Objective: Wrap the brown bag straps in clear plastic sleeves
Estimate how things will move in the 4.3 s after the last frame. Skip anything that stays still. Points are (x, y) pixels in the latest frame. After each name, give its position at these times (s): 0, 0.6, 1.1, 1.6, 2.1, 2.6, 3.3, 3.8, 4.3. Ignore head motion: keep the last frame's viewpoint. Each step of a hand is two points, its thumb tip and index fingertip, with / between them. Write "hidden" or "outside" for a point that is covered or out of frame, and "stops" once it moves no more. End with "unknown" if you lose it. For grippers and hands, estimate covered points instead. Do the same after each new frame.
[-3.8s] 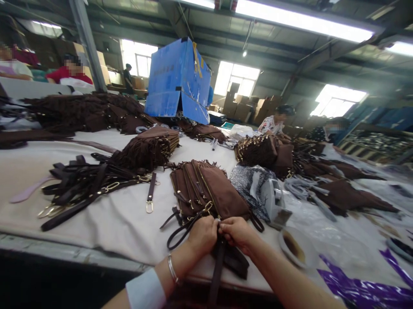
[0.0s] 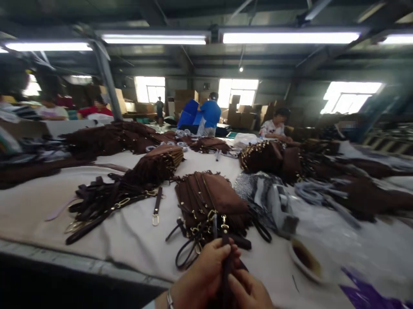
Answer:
clear plastic sleeve: hidden (260, 189) (260, 189) (260, 189) (258, 188) (259, 191) (247, 263) (246, 275) (256, 290)
left hand: (233, 249)/(234, 245) (235, 239)/(236, 242) (236, 238)/(236, 244) (231, 238)/(232, 246) unknown
right hand: (231, 275)/(225, 280) (236, 288)/(240, 295) (267, 241)/(267, 236) (267, 234)/(266, 239) (258, 204)/(256, 205) (259, 203)/(262, 208) (245, 238)/(249, 251) (241, 237)/(239, 244) (248, 258)/(249, 268)

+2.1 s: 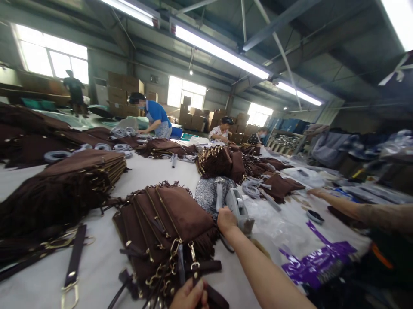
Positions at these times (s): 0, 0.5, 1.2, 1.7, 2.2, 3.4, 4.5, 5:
brown fringed bag with straps: (187, 217) (188, 218) (198, 221) (194, 221) (195, 227) (199, 227) (192, 223) (172, 234)
clear plastic sleeve: (219, 196) (221, 200) (223, 295) outside outside outside outside outside
right hand: (223, 214)/(220, 215) (225, 215)/(227, 219) (221, 268)/(226, 282) (218, 271)/(214, 278) (228, 295)/(228, 305) outside (209, 258)/(205, 268) unknown

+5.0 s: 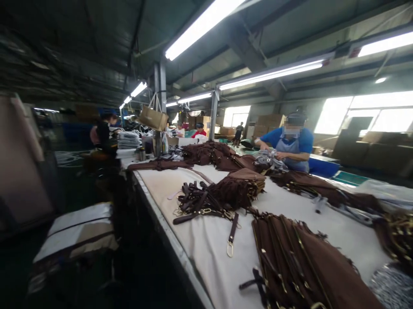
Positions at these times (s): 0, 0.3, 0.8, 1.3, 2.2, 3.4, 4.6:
brown fringed bag with straps: (329, 275) (333, 278) (370, 305) (376, 308) (367, 299) (370, 301) (368, 307)
left hand: (282, 280)/(295, 280) outside/(321, 306) outside outside outside outside outside

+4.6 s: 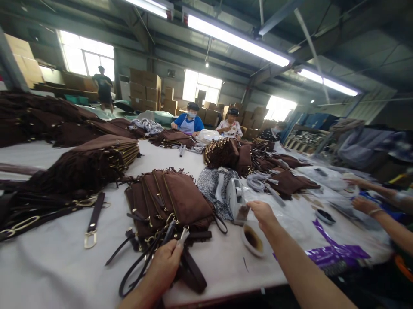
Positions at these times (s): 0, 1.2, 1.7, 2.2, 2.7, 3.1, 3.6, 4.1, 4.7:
clear plastic sleeve: (183, 238) (182, 244) (181, 244) outside outside outside (217, 301) (214, 303) outside
left hand: (183, 243)/(179, 257) (180, 251)/(182, 258) (180, 251)/(181, 256) (183, 252)/(185, 256) (185, 254)/(184, 270) (189, 263)/(189, 275) (190, 257)/(191, 263) (189, 258)/(190, 263) (185, 255)/(189, 261)

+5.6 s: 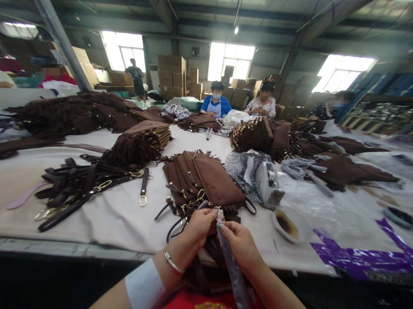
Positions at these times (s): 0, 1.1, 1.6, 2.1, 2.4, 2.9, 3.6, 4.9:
brown fringed bag with straps: (217, 180) (224, 188) (210, 102) (202, 119) stops
clear plastic sleeve: (232, 264) hidden (226, 114) hidden hidden hidden hidden hidden
clear plastic sleeve: hidden hidden hidden hidden hidden (249, 166) (253, 167) (221, 211)
left hand: (221, 210)/(220, 216) (221, 213)/(221, 200) (217, 114)/(214, 113) (178, 191)/(181, 192) (205, 218)/(202, 222) (213, 203)/(217, 206) (218, 205)/(218, 209) (218, 210)/(215, 213)

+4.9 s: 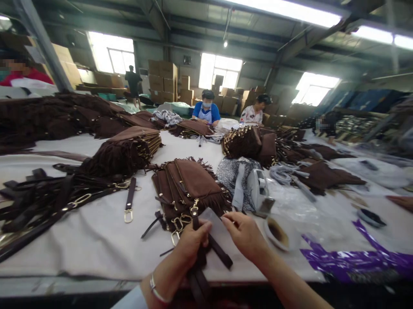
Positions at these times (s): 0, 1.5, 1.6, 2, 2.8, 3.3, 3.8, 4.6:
clear plastic sleeve: (216, 227) (231, 276) (231, 278) (229, 276) (226, 276) (227, 278) (222, 274) (224, 268)
left hand: (212, 224)/(209, 226) (211, 217)/(211, 218) (214, 219)/(213, 220) (213, 218)/(212, 217) (210, 227)/(211, 228) (211, 228)/(212, 227) (215, 232)/(217, 229) (219, 233)/(218, 232)
right hand: (227, 218)/(225, 223) (224, 238)/(225, 248) (223, 237)/(223, 248) (223, 240)/(224, 252) (221, 241)/(217, 245) (220, 244)/(216, 238) (216, 243)/(212, 233) (219, 240)/(218, 245)

